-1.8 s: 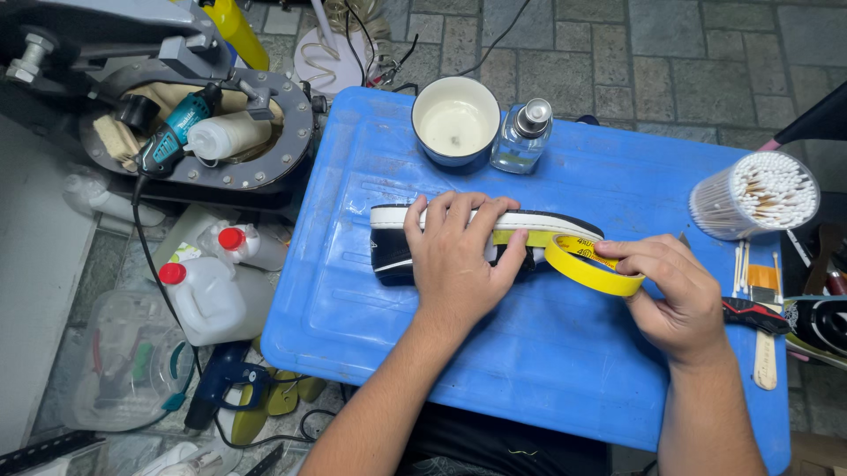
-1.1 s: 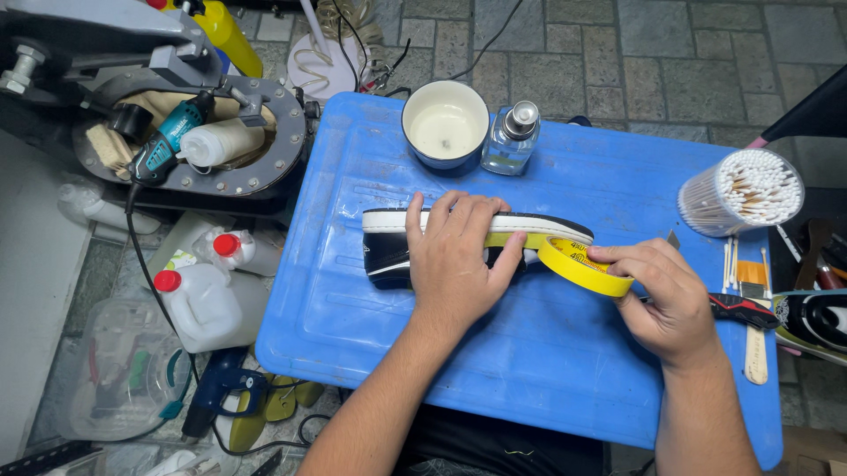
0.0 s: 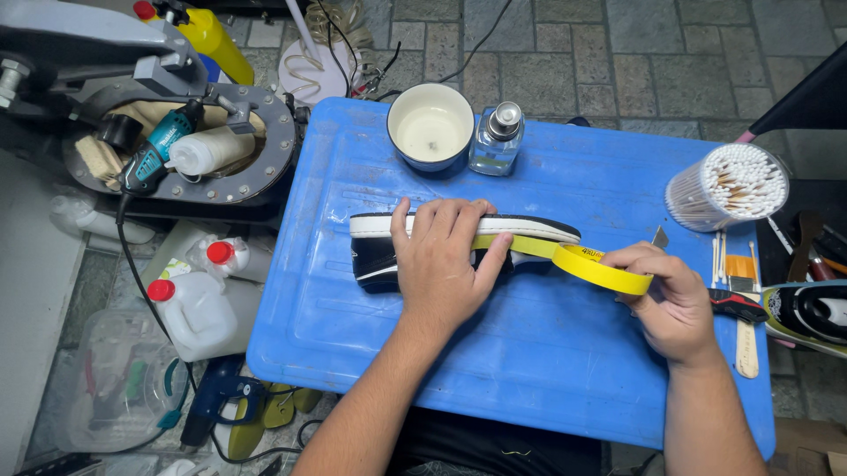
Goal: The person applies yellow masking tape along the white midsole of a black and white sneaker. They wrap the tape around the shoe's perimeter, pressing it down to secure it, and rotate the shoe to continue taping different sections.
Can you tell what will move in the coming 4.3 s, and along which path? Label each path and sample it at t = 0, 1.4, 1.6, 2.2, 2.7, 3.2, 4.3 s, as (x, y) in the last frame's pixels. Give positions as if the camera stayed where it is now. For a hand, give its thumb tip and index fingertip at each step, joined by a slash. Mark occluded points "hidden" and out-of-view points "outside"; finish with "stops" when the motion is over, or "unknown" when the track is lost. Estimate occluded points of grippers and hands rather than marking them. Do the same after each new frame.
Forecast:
yellow masking tape roll: (602, 268) (591, 273) (592, 272) (594, 270) (595, 272) (597, 283) (603, 287)
left hand: (506, 239)/(487, 212) (512, 246)/(490, 213) (512, 246)/(490, 212) (517, 245)/(500, 212) (520, 247)/(531, 214) (527, 244)/(530, 218) (531, 249)/(523, 224)
right hand: (614, 293)/(625, 275) (605, 309)/(615, 286) (608, 305)/(618, 285) (609, 298)/(613, 279) (606, 305)/(616, 282) (601, 323)/(614, 311) (603, 314)/(620, 310)

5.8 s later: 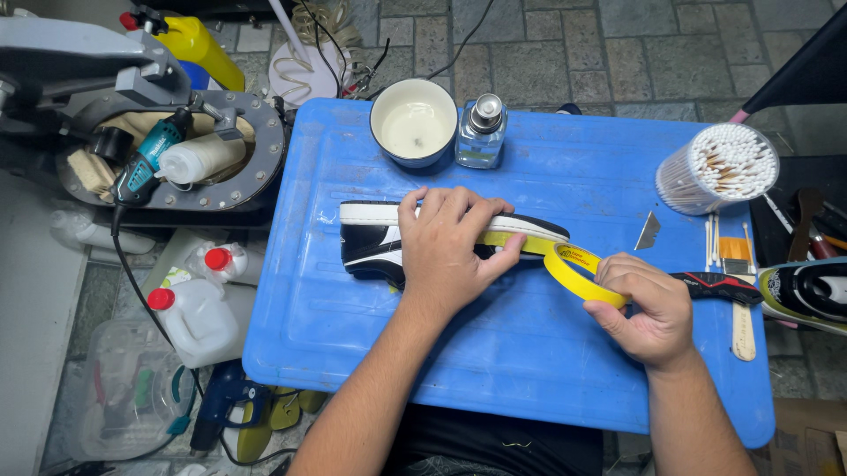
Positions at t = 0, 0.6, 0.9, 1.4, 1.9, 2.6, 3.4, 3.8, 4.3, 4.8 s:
left hand: (523, 238)/(503, 212) (510, 236)/(513, 200) (506, 253)/(516, 204) (528, 246)/(530, 212) stops

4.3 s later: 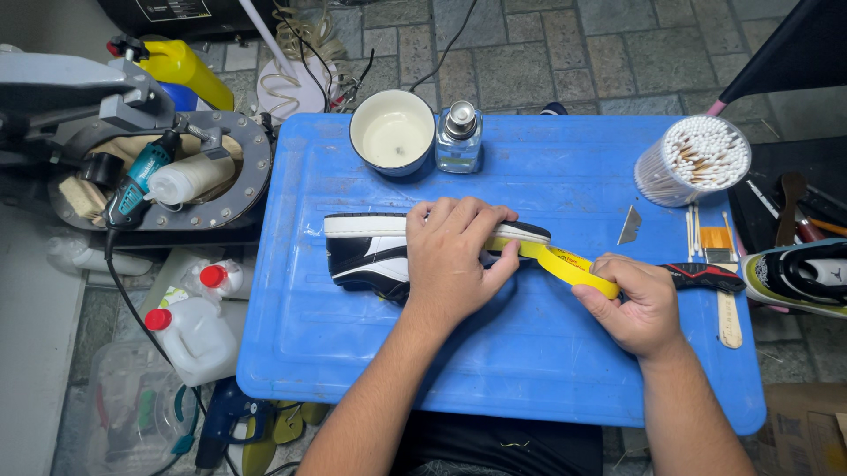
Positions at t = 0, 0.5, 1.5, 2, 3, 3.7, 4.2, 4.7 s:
yellow masking tape roll: (578, 271) (577, 271) (576, 269) (577, 267) (569, 284) (570, 288) (572, 287) (575, 284)
left hand: (514, 246)/(508, 217) (514, 245)/(508, 217) (528, 242)/(508, 212) (496, 231)/(507, 202) (520, 262)/(514, 222) (524, 260)/(510, 228) (526, 253)/(510, 230) (515, 240)/(513, 226)
right hand: (575, 286)/(597, 294) (576, 286)/(594, 293) (575, 282)/(593, 289) (575, 283)/(592, 288) (564, 304)/(581, 302) (563, 306)/(583, 307) (567, 301)/(584, 305) (570, 296)/(587, 308)

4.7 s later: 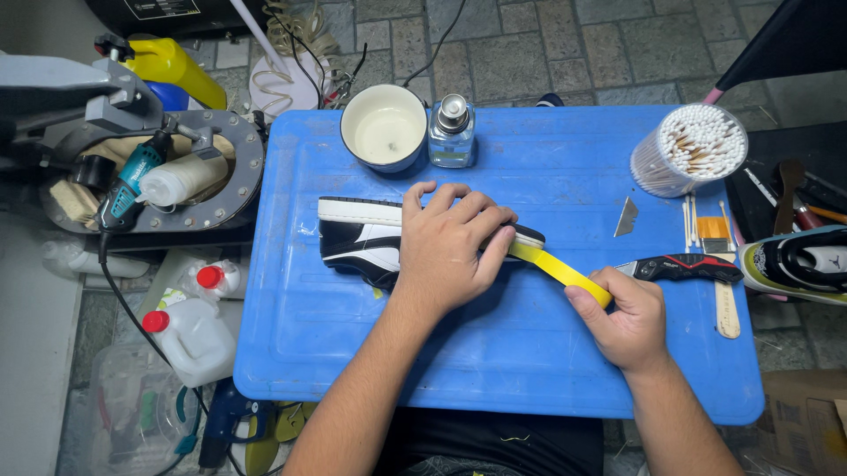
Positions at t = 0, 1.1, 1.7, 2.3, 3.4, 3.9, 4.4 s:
yellow masking tape roll: (573, 278) (567, 274) (567, 275) (565, 271) (567, 269) (553, 291) (549, 296)
left hand: (511, 234)/(508, 220) (525, 241)/(513, 219) (526, 240)/(513, 219) (533, 242)/(507, 215) (515, 268)/(518, 207) (495, 280)/(498, 224) (492, 285)/(494, 230)
right hand: (568, 290)/(585, 301) (570, 286)/(577, 302) (568, 285)/(576, 301) (571, 281)/(574, 299) (583, 275)/(572, 284) (558, 311)/(556, 301) (551, 315)/(554, 315)

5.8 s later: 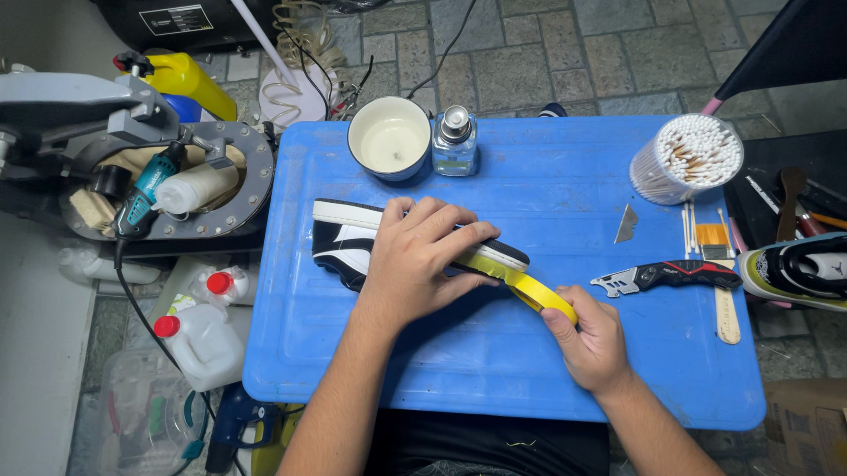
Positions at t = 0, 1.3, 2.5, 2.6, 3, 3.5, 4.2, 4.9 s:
yellow masking tape roll: (544, 297) (538, 298) (537, 295) (536, 297) (529, 299) (525, 306) (528, 298) (532, 298)
right hand: (545, 311)/(546, 309) (536, 303)/(523, 271) (547, 298)/(530, 269) (547, 297)/(529, 271) (547, 295)/(527, 270) (550, 293)/(526, 270) (546, 293)/(529, 268) (548, 295)/(536, 270)

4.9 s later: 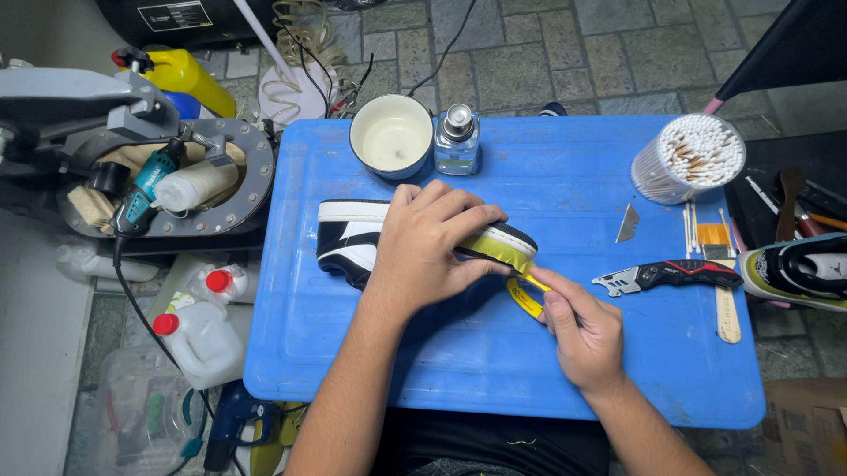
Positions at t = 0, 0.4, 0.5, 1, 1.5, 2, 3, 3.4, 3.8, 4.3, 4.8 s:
black and white sneaker: (423, 242) (423, 242) (423, 242) (423, 243) (439, 244) (544, 255) (513, 245) (543, 209) (541, 188) (538, 167) (538, 167)
yellow masking tape roll: (535, 297) (532, 297) (533, 297) (529, 299) (550, 283) (721, 307) (608, 344) (596, 301) (572, 264) (560, 252) (538, 276)
left hand: (509, 274)/(500, 218) (509, 274)/(497, 218) (509, 274)/(498, 219) (508, 273)/(499, 219) (520, 270)/(509, 211) (606, 300)/(614, 236) (517, 327)/(479, 263) (514, 290)/(534, 237) (514, 281)/(509, 201) (505, 256)/(492, 203) (501, 249)/(492, 192)
right hand: (550, 295)/(539, 270) (547, 292)/(537, 267) (546, 292)/(536, 267) (549, 290)/(530, 267) (562, 283)/(553, 259) (685, 270)/(733, 251) (579, 295)/(578, 278) (569, 257)/(572, 250) (547, 222)/(560, 218) (550, 207)/(560, 203) (545, 235)/(561, 226)

